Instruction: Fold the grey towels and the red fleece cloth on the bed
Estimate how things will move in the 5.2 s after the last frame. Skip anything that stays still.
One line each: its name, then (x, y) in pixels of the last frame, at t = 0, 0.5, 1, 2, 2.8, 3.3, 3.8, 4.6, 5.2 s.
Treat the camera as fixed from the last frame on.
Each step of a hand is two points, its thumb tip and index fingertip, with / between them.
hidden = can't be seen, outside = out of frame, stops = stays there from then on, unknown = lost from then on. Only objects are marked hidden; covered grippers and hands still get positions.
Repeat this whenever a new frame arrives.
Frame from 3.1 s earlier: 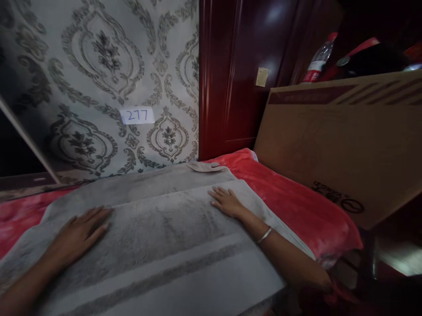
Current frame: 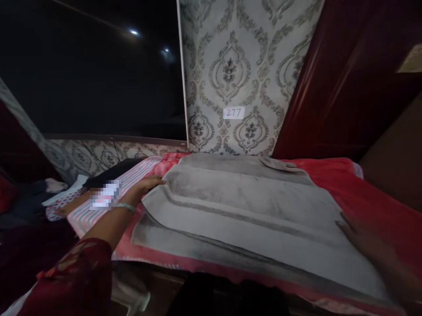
grey towel with a stripe: (241, 211) (268, 213) (266, 213) (252, 208) (256, 208) (255, 208) (257, 209) (254, 211) (254, 211)
left hand: (173, 181)/(171, 182) (217, 188)/(220, 184) (227, 202)/(232, 195) (205, 188)/(207, 185) (216, 196)/(210, 184) (214, 197)/(212, 185) (216, 203)/(212, 187) (243, 221)/(247, 205) (240, 222)/(249, 210)

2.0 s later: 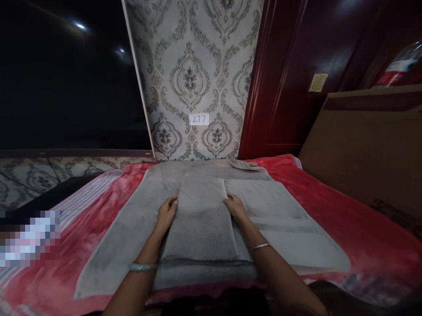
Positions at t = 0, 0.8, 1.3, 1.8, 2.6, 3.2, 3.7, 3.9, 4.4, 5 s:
left hand: (177, 202)/(178, 198) (188, 209)/(182, 197) (187, 210)/(184, 197) (189, 216)/(184, 199) (218, 230)/(220, 212) (215, 232)/(222, 217) (205, 195)/(204, 186) (205, 195)/(204, 186) (189, 187)/(184, 181) (191, 188)/(191, 185)
right hand: (223, 199)/(221, 194) (228, 207)/(232, 191) (235, 212)/(236, 195) (234, 221)/(237, 202) (210, 192)/(210, 182) (212, 191)/(215, 183) (212, 191)/(214, 183) (212, 191)/(214, 183) (213, 190)/(214, 182) (210, 181)/(210, 168)

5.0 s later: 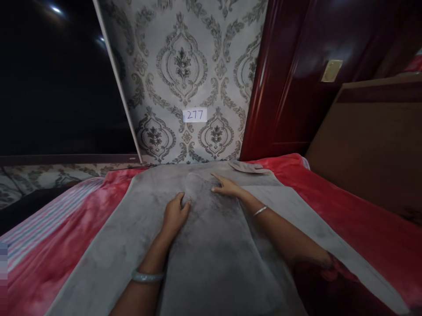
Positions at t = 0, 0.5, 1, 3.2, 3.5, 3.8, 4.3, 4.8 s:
grey towel with a stripe: (229, 230) (226, 230) (230, 236) (251, 238) (234, 241) (219, 243) (223, 239) (219, 237)
left hand: (187, 201)/(187, 197) (186, 203)/(185, 200) (181, 200)/(175, 191) (244, 219)/(238, 200) (236, 202)/(235, 200) (190, 202)/(202, 205) (198, 235)/(201, 218) (183, 235)/(181, 213)
right hand: (210, 190)/(209, 174) (207, 192)/(206, 189) (274, 200)/(272, 188) (337, 231)/(324, 224) unknown

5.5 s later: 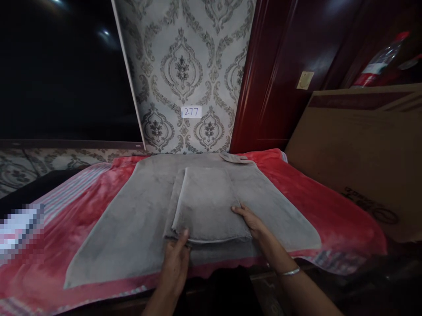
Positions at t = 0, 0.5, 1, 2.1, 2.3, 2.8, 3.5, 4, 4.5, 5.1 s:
grey towel with a stripe: (208, 204) (196, 211) (167, 229) (190, 212) (191, 212) (191, 213) (191, 203) (185, 206) stops
left hand: (189, 229)/(187, 226) (169, 221)/(167, 211) unknown
right hand: (232, 209)/(227, 201) (229, 220)/(226, 208) (215, 185)/(214, 185) (231, 198)/(230, 198) (230, 202)/(231, 205) (226, 197)/(226, 201) (217, 173)/(217, 166) (204, 189)/(204, 180) stops

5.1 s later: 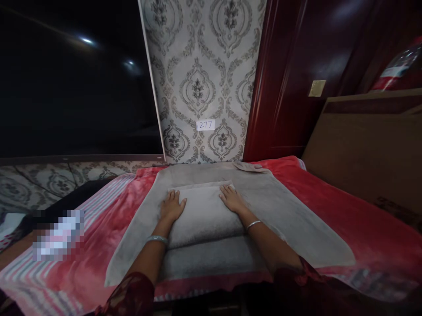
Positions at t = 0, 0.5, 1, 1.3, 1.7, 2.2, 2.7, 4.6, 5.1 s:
left hand: (184, 199)/(178, 192) (182, 195)/(179, 192) (176, 190)/(176, 193) (173, 192)/(174, 191) (189, 187)/(188, 180) (203, 194)/(197, 187) (177, 189)/(175, 187) (181, 185)/(175, 184) (177, 189)/(174, 187)
right hand: (220, 195)/(220, 188) (225, 190)/(225, 184) (233, 185)/(233, 186) (236, 186)/(233, 187) (222, 181)/(220, 175) (214, 190)/(215, 185) (214, 189)/(215, 185) (228, 182)/(228, 180) (229, 184)/(228, 181)

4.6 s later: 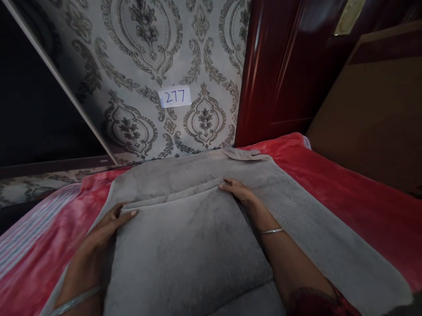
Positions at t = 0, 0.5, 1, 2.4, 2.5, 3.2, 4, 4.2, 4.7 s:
left hand: (139, 210)/(135, 204) (136, 214)/(135, 208) (138, 213)/(135, 208) (138, 212)/(136, 208) (138, 211)/(136, 207) (135, 204)/(132, 197) (154, 220)/(143, 209) (139, 224)/(126, 215) (194, 257)/(183, 229)
right hand: (218, 186)/(217, 180) (218, 189)/(217, 182) (219, 189)/(219, 184) (219, 189)/(216, 186) (218, 189)/(216, 185) (219, 183)/(219, 175) (203, 204)/(205, 191) (205, 203)/(206, 190) (204, 245)/(203, 220)

